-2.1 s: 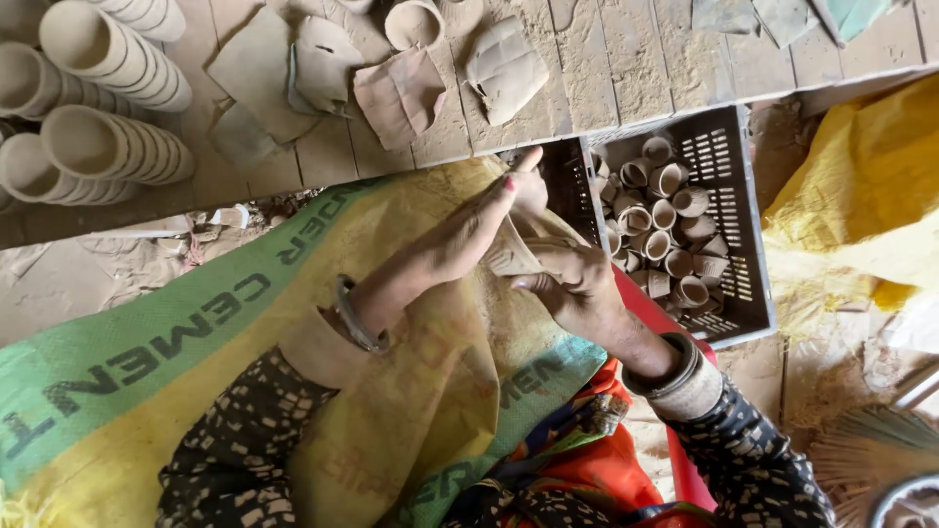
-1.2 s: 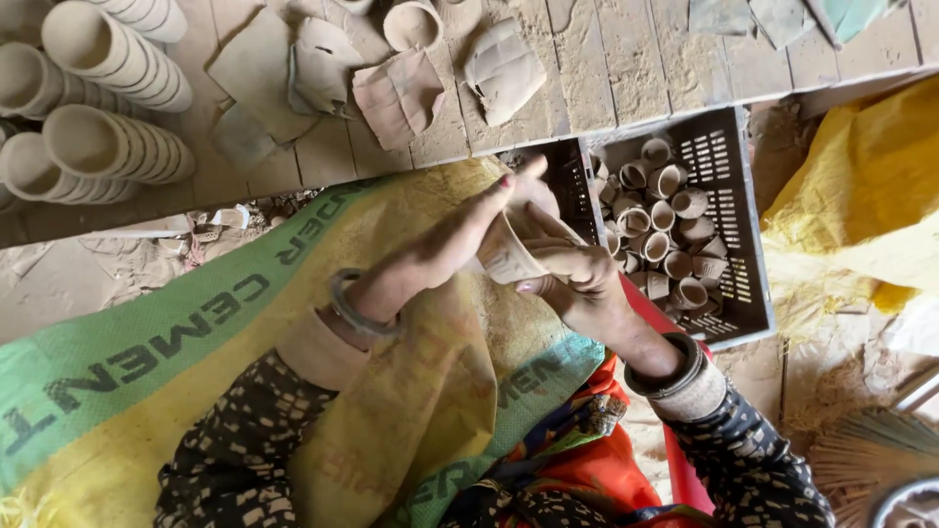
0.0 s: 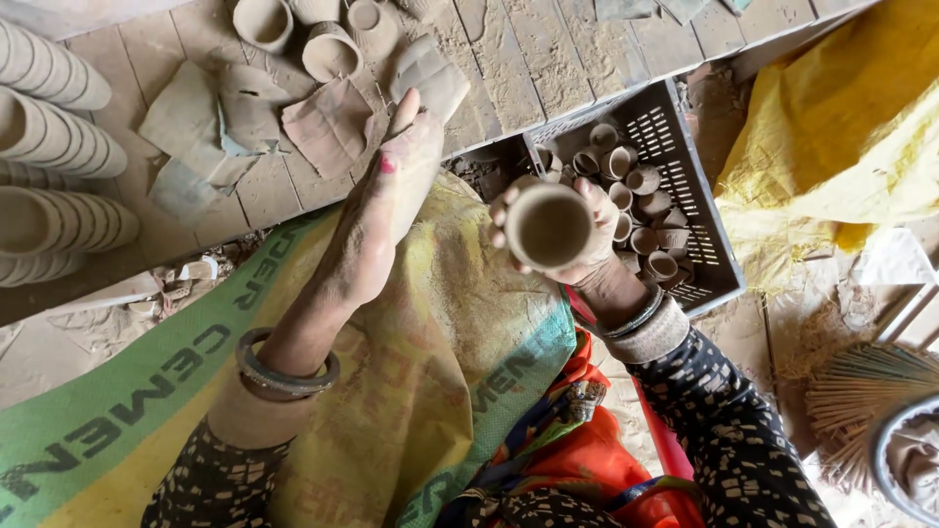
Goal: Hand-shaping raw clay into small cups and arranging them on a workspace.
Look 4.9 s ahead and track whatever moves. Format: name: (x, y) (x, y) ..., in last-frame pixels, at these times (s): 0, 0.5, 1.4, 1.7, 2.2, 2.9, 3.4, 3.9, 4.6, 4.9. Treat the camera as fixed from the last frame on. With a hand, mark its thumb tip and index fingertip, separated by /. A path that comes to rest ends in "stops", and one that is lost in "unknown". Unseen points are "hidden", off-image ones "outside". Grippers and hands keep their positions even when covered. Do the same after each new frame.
pinkish sandpaper sheet: (415, 169) (238, 156) (255, 274) (395, 234) (435, 255) (464, 252) (463, 254) (457, 263) (371, 197) (348, 173)
small ribbed clay cup: (549, 226) (558, 239) (496, 199) (492, 213) (485, 225) (489, 220) (485, 220) (490, 220) (534, 185) (491, 149)
left hand: (379, 157)/(407, 91) (236, 92)/(215, 129) (250, 302)/(263, 263) (399, 265)/(408, 199) (472, 287)/(481, 237) (470, 275)/(489, 235) (469, 278)/(482, 260) (444, 278)/(473, 261) (363, 222)/(388, 180) (321, 156)/(344, 120)
right hand: (589, 181)/(515, 203) (576, 170)/(531, 222) (518, 141)/(459, 184) (516, 165)/(466, 196) (494, 187)/(461, 204) (466, 224)/(463, 204) (462, 223)/(459, 203) (473, 223)/(467, 204) (538, 200)/(483, 189) (515, 122)/(489, 122)

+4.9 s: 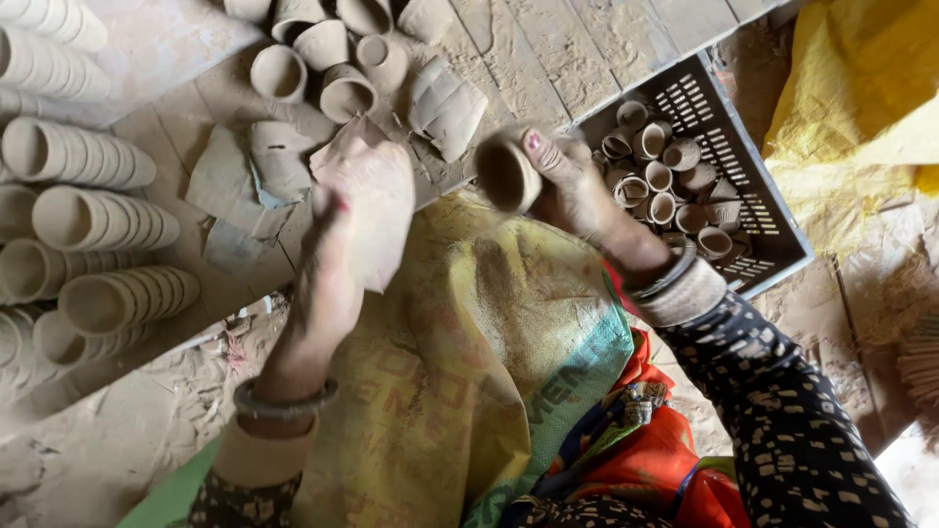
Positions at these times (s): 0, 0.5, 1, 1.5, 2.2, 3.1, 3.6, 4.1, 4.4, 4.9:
pinkish sandpaper sheet: (374, 213) (360, 205) (394, 214) (405, 220) (238, 359) (247, 427) (232, 426) (221, 423) (221, 415) (250, 405)
small ribbed clay cup: (512, 170) (571, 134) (579, 216) (569, 240) (537, 191) (418, 203) (323, 226) (229, 204) hidden hidden
left hand: (346, 201)/(367, 160) (357, 200)/(381, 188) (345, 192)/(374, 146) (358, 198)/(389, 155) (180, 346)/(223, 300) (266, 454)/(195, 430) (192, 451)/(216, 405) (165, 439)/(218, 380) (172, 432)/(221, 373) (201, 416)/(254, 367)
right hand: (535, 142)/(509, 142) (526, 187)/(531, 149) (577, 150)/(528, 204) (555, 187)/(518, 226) (552, 160)/(522, 166) (430, 165)/(394, 200) (324, 184)/(313, 205) (232, 205)/(239, 202) (191, 231)/(202, 222) (241, 169)/(264, 132)

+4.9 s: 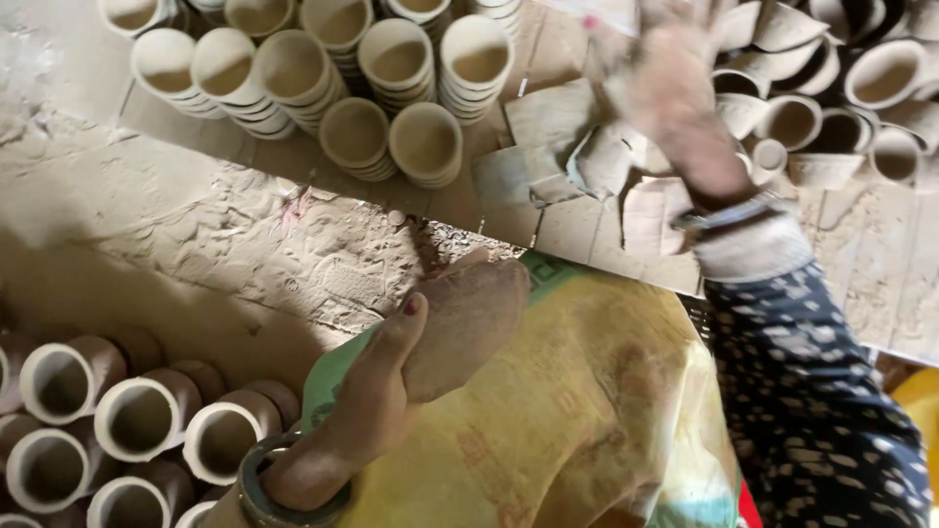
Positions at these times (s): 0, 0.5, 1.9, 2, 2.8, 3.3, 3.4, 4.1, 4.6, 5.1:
pinkish sandpaper sheet: (464, 326) (458, 297) (465, 304) (470, 302) (492, 299) (498, 319) (504, 320) (498, 321) (524, 310) (489, 315)
small ribbed clay cup: (732, 162) (732, 162) (787, 207) (802, 233) (775, 280) (743, 346) (752, 360) (778, 337) (778, 387) hidden
left hand: (417, 298)/(476, 277) (450, 311)/(417, 232) (452, 294)/(446, 229) (441, 264)/(472, 234) (469, 269)/(498, 228) (481, 282)/(512, 239) (486, 288)/(516, 241) (492, 301)/(510, 233) (530, 297)/(538, 223) (478, 297)/(498, 228)
right hand: (593, 33)/(647, 23) (871, 194)/(912, 179) outside/(873, 196) outside/(895, 206) (922, 328)/(861, 279) (866, 333)/(819, 337) (881, 345)/(826, 353) (905, 380)/(865, 357) (902, 405)/(866, 410) outside/(927, 381)

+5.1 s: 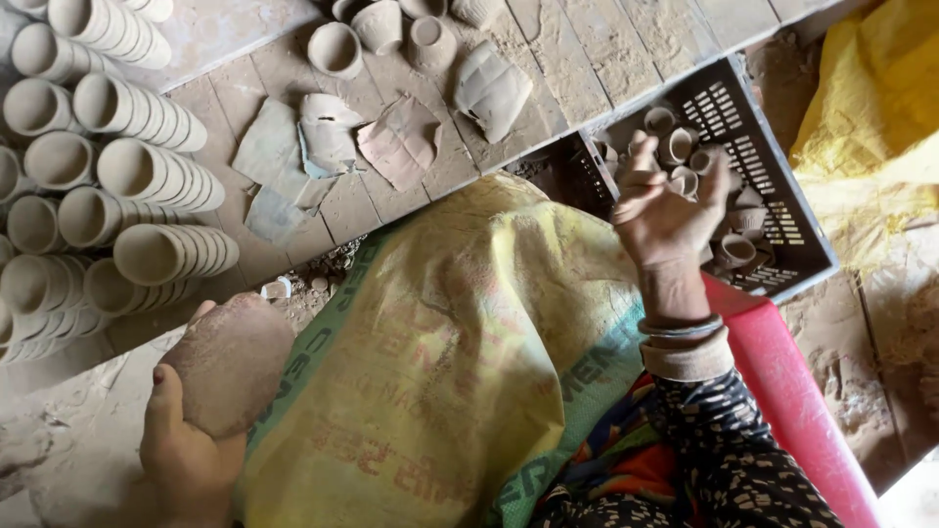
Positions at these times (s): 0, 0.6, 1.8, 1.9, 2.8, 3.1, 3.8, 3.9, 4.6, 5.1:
pinkish sandpaper sheet: (230, 364) (261, 386) (238, 375) (237, 368) (457, 310) (557, 284) (558, 265) (608, 330) (605, 330) (561, 253)
small ribbed clay cup: (431, 43) (431, 43) (538, 171) (543, 193) (596, 244) (585, 253) (560, 275) (558, 279) (543, 304) (533, 320)
left hand: (156, 367)/(210, 312) (198, 382)/(244, 355) (172, 376)/(220, 334) (177, 378)/(219, 329) (437, 281)/(416, 160) (585, 372)/(655, 334) (585, 267)/(568, 215) (650, 342)/(662, 297) (637, 296)/(618, 256) (572, 258)/(571, 214)
right hand: (731, 150)/(658, 129) (483, 76)/(492, 47) (556, 114)/(492, 153) (561, 134)/(496, 177) (638, 192)/(573, 222) (606, 233)/(552, 244) (566, 286)/(541, 274) (558, 286)/(538, 278) (518, 306)/(515, 285) (546, 309)/(530, 292)

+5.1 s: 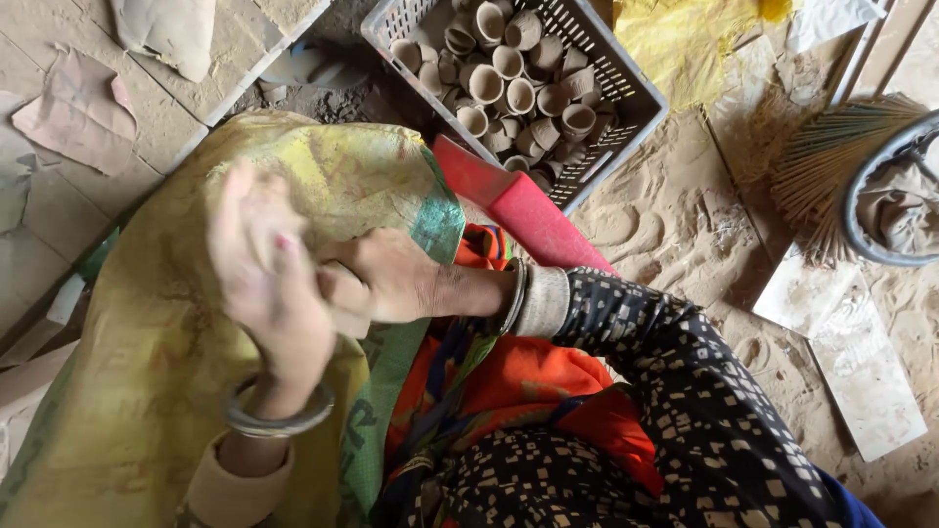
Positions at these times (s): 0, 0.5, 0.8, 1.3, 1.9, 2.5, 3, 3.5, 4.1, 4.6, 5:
pinkish sandpaper sheet: (271, 227) (320, 250) (325, 290) (300, 219) (285, 221) (316, 236) (331, 235) (356, 255) (356, 232) (378, 254) (386, 264)
small ribbed clay cup: (340, 298) (344, 313) (355, 297) (370, 274) (364, 280) (368, 264) (397, 203) (385, 205) (390, 200) (391, 206) (395, 217)
left hand: (284, 228)/(265, 183) (294, 230)/(288, 188) (427, 280)/(407, 251) (297, 207)/(291, 162) (271, 208)/(274, 173) (272, 204)/(289, 174) (413, 262)/(390, 218) (409, 256)/(370, 213) (393, 240)/(391, 206) (406, 257)/(386, 205) (412, 264)/(412, 228)
right hand: (322, 285)/(326, 271) (338, 311)/(325, 276) (355, 261)/(346, 248) (359, 281)/(350, 253) (349, 290)/(338, 260) (355, 252)/(333, 254) (391, 156)/(358, 183) (384, 178)/(362, 178) (392, 188)/(378, 173) (402, 165)/(370, 173) (398, 196)/(368, 183)

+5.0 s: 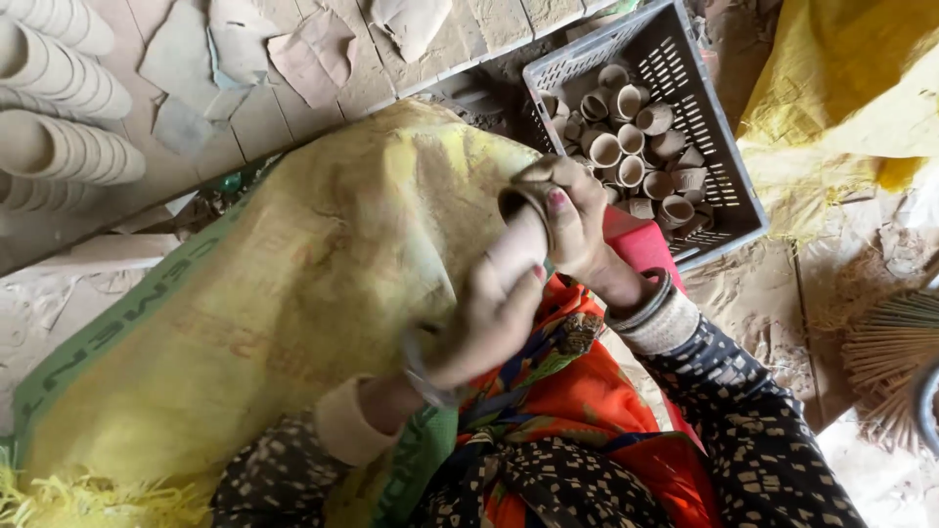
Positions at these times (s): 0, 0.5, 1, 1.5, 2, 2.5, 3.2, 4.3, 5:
pinkish sandpaper sheet: (516, 249) (509, 250) (492, 239) (499, 226) (487, 222) (496, 240) (475, 219) (442, 206) (471, 193)
small ribbed clay cup: (533, 214) (535, 211) (523, 186) (527, 195) (516, 197) (530, 201) (505, 209) (554, 194) (493, 202)
left hand: (539, 258)/(554, 228) (529, 266)/(538, 239) (510, 238)/(525, 225) (533, 243)/(537, 213) (505, 233)/(515, 218) (523, 250)/(534, 232) (505, 240)/(513, 228) (450, 220)/(485, 176) (433, 177)/(451, 147)
right hand: (549, 197)/(520, 178) (533, 195)/(514, 180) (540, 163)/(509, 165) (531, 179)/(522, 167) (533, 160)/(504, 167) (538, 184)/(506, 177) (525, 167)/(490, 200) (572, 143)/(524, 198) (489, 216)/(474, 185)

